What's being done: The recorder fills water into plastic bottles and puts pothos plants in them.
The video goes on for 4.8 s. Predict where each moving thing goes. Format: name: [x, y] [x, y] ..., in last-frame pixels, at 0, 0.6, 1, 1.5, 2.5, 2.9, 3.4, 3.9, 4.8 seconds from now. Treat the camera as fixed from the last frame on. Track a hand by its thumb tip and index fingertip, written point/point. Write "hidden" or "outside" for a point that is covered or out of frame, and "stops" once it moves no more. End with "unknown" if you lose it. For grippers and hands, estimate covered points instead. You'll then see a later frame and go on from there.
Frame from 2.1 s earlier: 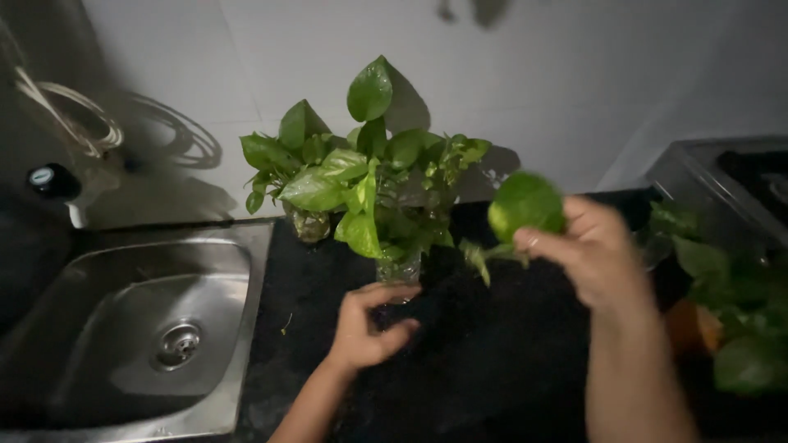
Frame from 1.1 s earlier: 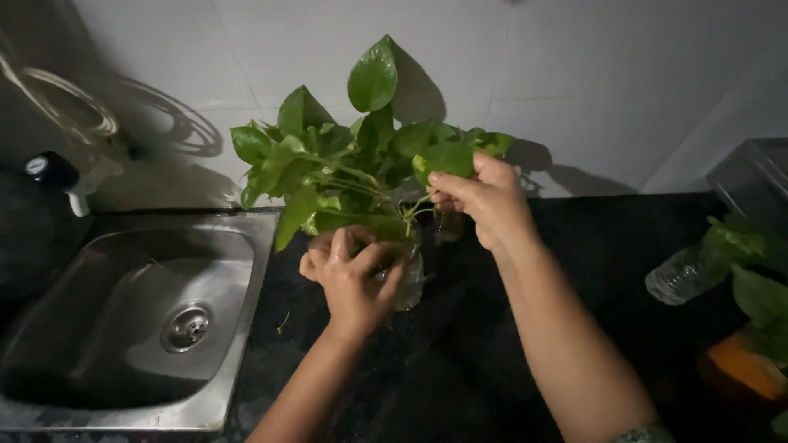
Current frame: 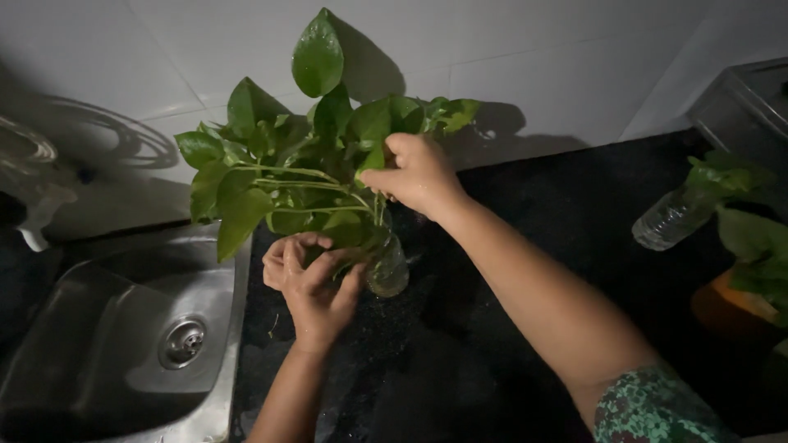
single-leaf pothos cutting: [373, 170] [371, 170] [348, 176] [359, 186] [365, 253] [365, 253] [404, 266] [425, 292] [382, 298]
clear plastic bottle with pothos: [387, 266] [387, 266] [387, 266] [387, 266] [387, 266] [368, 270] [366, 289] [373, 326] [354, 361]
long-stemmed pothos cutting: [289, 182] [283, 185] [275, 183] [266, 186] [267, 190] [268, 183] [329, 169] [402, 202] [401, 200]
left hand: [363, 270]/[356, 255] [357, 259]/[342, 249] [355, 259]/[340, 248] [354, 258]/[334, 249] [353, 304]/[312, 279] [347, 290]/[321, 262] [380, 290]/[364, 257] [392, 314]/[380, 278] [360, 310]/[351, 277]
right hand: [364, 176]/[371, 170] [366, 179]/[376, 174] [354, 188]/[363, 171] [365, 207]/[363, 193] [391, 209]/[386, 199] [365, 278]/[364, 230] [371, 306]/[398, 258] [410, 344]/[459, 286] [386, 295]/[383, 290]

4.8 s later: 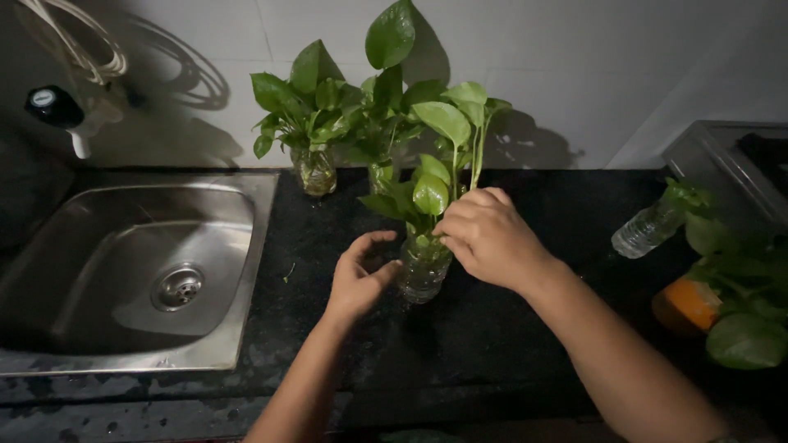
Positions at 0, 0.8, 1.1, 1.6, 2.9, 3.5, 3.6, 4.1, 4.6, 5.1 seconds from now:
single-leaf pothos cutting: [441, 240] [445, 254] [438, 254] [429, 259] [474, 254] [506, 251] [506, 251] [506, 251] [506, 251] [520, 258]
clear plastic bottle with pothos: [424, 271] [424, 271] [424, 271] [424, 271] [428, 281] [444, 286] [444, 286] [444, 286] [444, 286] [454, 290]
long-stemmed pothos cutting: [472, 154] [472, 154] [472, 154] [475, 160] [494, 157] [488, 151] [490, 153] [514, 156] [503, 167] [508, 161]
left hand: [400, 265]/[394, 236] [403, 261]/[409, 268] [418, 259]/[416, 266] [382, 258]/[386, 250] [433, 286]/[411, 237] [437, 187]/[453, 165] [456, 186]/[468, 165] [492, 186]/[490, 170] [383, 211]/[387, 188] [445, 289]/[447, 251]
right hand: [442, 240]/[440, 236] [476, 263]/[483, 242] [463, 264]/[469, 245] [456, 214]/[455, 203] [463, 222]/[463, 212] [468, 209]/[466, 194] [466, 207]/[464, 186] [466, 219]/[471, 193] [468, 220]/[473, 208] [476, 219]/[477, 207]

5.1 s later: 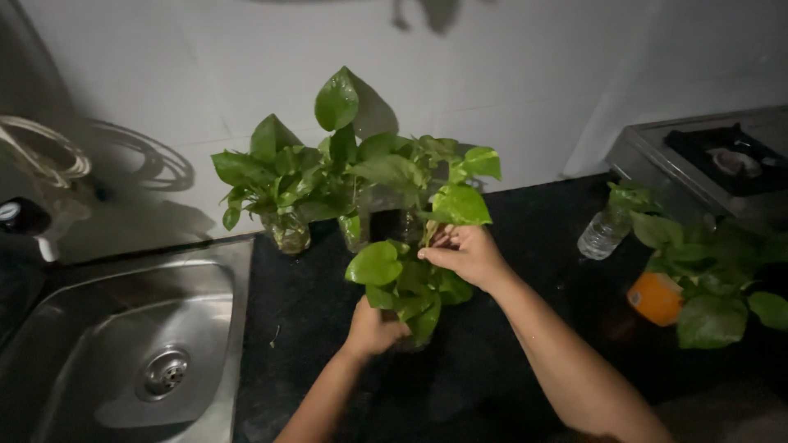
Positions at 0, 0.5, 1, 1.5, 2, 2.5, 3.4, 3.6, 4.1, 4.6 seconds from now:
single-leaf pothos cutting: [452, 287] [499, 237] hidden hidden hidden hidden hidden hidden hidden hidden
clear plastic bottle with pothos: [414, 327] [463, 271] [470, 192] [463, 196] [460, 196] [462, 196] [453, 201] stops
long-stemmed pothos cutting: [440, 197] [491, 157] [491, 98] [475, 90] [475, 90] [469, 96] [446, 99] stops
left hand: [412, 328]/[409, 289] [472, 257]/[452, 234] [483, 200]/[454, 181] [483, 203]/[442, 188] [477, 201]/[453, 194] [477, 207]/[439, 189] [468, 274]/[431, 245] [448, 303]/[418, 272] [409, 354]/[383, 307] [405, 354]/[386, 319]
right hand: [425, 254]/[425, 243] [466, 199]/[465, 190] [469, 148]/[471, 143] [463, 143]/[466, 131] [461, 141]/[464, 136] [462, 148]/[462, 143] [479, 137]/[483, 122] [514, 166]/[522, 159] [490, 195]/[498, 185] [442, 212]/[470, 184]

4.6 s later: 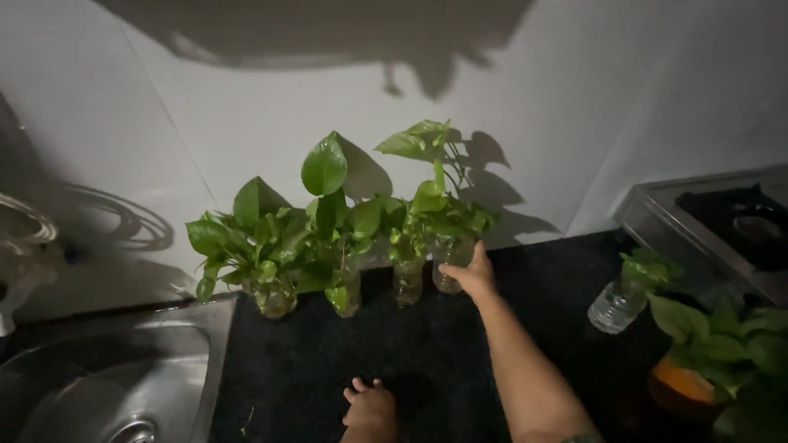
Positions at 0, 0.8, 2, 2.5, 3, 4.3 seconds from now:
long-stemmed pothos cutting: [443, 158] [437, 159] [478, 140] [462, 151] [444, 154] [444, 154]
small ribbed clear plastic bottle: [617, 305] [617, 305] [617, 305] [617, 305] [617, 305] [475, 325]
small bunch of pothos cuttings: [648, 269] [648, 269] [648, 269] [648, 269] [648, 269] [488, 297]
left hand: [399, 430]/[379, 385] [385, 419]/[379, 398] [386, 410]/[371, 383] [384, 417]/[380, 388] [401, 406]/[384, 373] [450, 393]/[418, 344]
right hand: [440, 269]/[470, 238] [481, 180]/[482, 170] [479, 165]/[479, 160] [484, 176]/[485, 172] [535, 301]/[551, 288] [452, 336]/[480, 310]

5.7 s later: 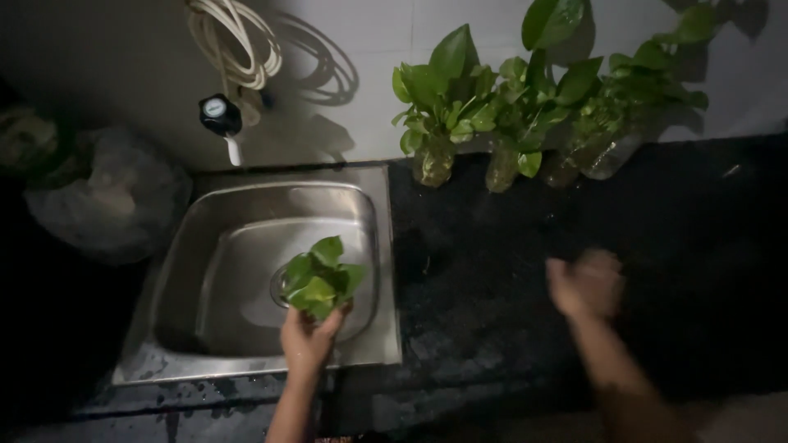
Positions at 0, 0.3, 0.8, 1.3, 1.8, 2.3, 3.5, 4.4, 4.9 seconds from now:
small ribbed clear plastic bottle: [313, 315] [285, 329] [311, 331] [324, 333] [312, 316] [270, 282] [279, 219] [286, 251] [332, 286]
small bunch of pothos cuttings: [320, 278] [289, 293] [314, 295] [325, 294] [303, 278] [247, 242] [228, 177] [208, 176] [230, 185]
black tap knob: [219, 113] [219, 113] [219, 113] [219, 113] [219, 113] [251, 103] [224, 117] stops
left hand: [341, 310]/[321, 290] [311, 323]/[293, 307] [327, 330]/[306, 318] [333, 330]/[309, 323] [335, 311]/[311, 302] [300, 285]/[275, 272] [311, 231]/[290, 207] [319, 262]/[288, 241] [352, 310]/[346, 271]
right hand: [551, 267]/[590, 260] [345, 268]/[364, 242] [416, 225]/[437, 201] [441, 243]/[430, 233] [378, 320]/[385, 281] [241, 125]/[268, 105] [313, 238]/[316, 222] [279, 199]/[279, 197] [282, 193]/[286, 196]

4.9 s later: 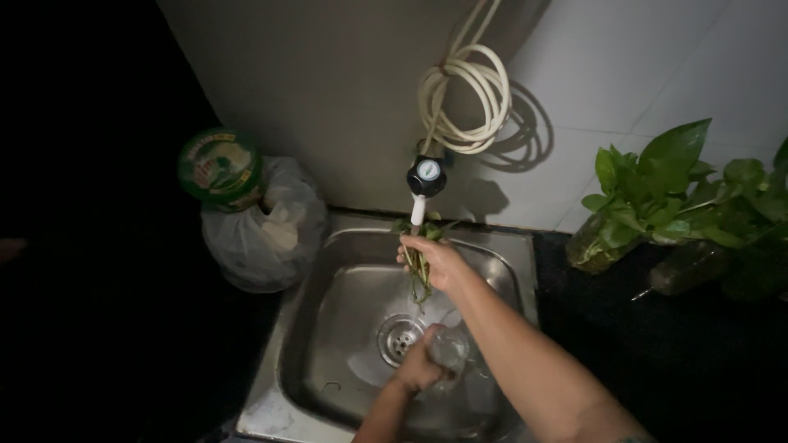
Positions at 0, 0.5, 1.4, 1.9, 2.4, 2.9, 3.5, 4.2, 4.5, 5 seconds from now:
small bunch of pothos cuttings: [420, 252] [413, 251] [422, 249] [422, 251] [418, 249] [402, 251] [399, 253] [395, 245] stops
left hand: [450, 376]/[445, 329] [424, 353]/[437, 321] [405, 261]/[410, 259] [395, 267]/[389, 249] [406, 258]/[415, 242] [410, 263]/[399, 242] [414, 265]/[403, 244] [414, 260]/[396, 241] stops
right hand: [404, 238]/[404, 240] [417, 226]/[407, 234] [418, 236]/[407, 232] [418, 252]/[409, 238] [412, 253]/[409, 249] [424, 258]/[428, 249] [409, 246]/[408, 244] [403, 248]/[409, 250] [412, 243]/[411, 249] [409, 245]/[411, 251]

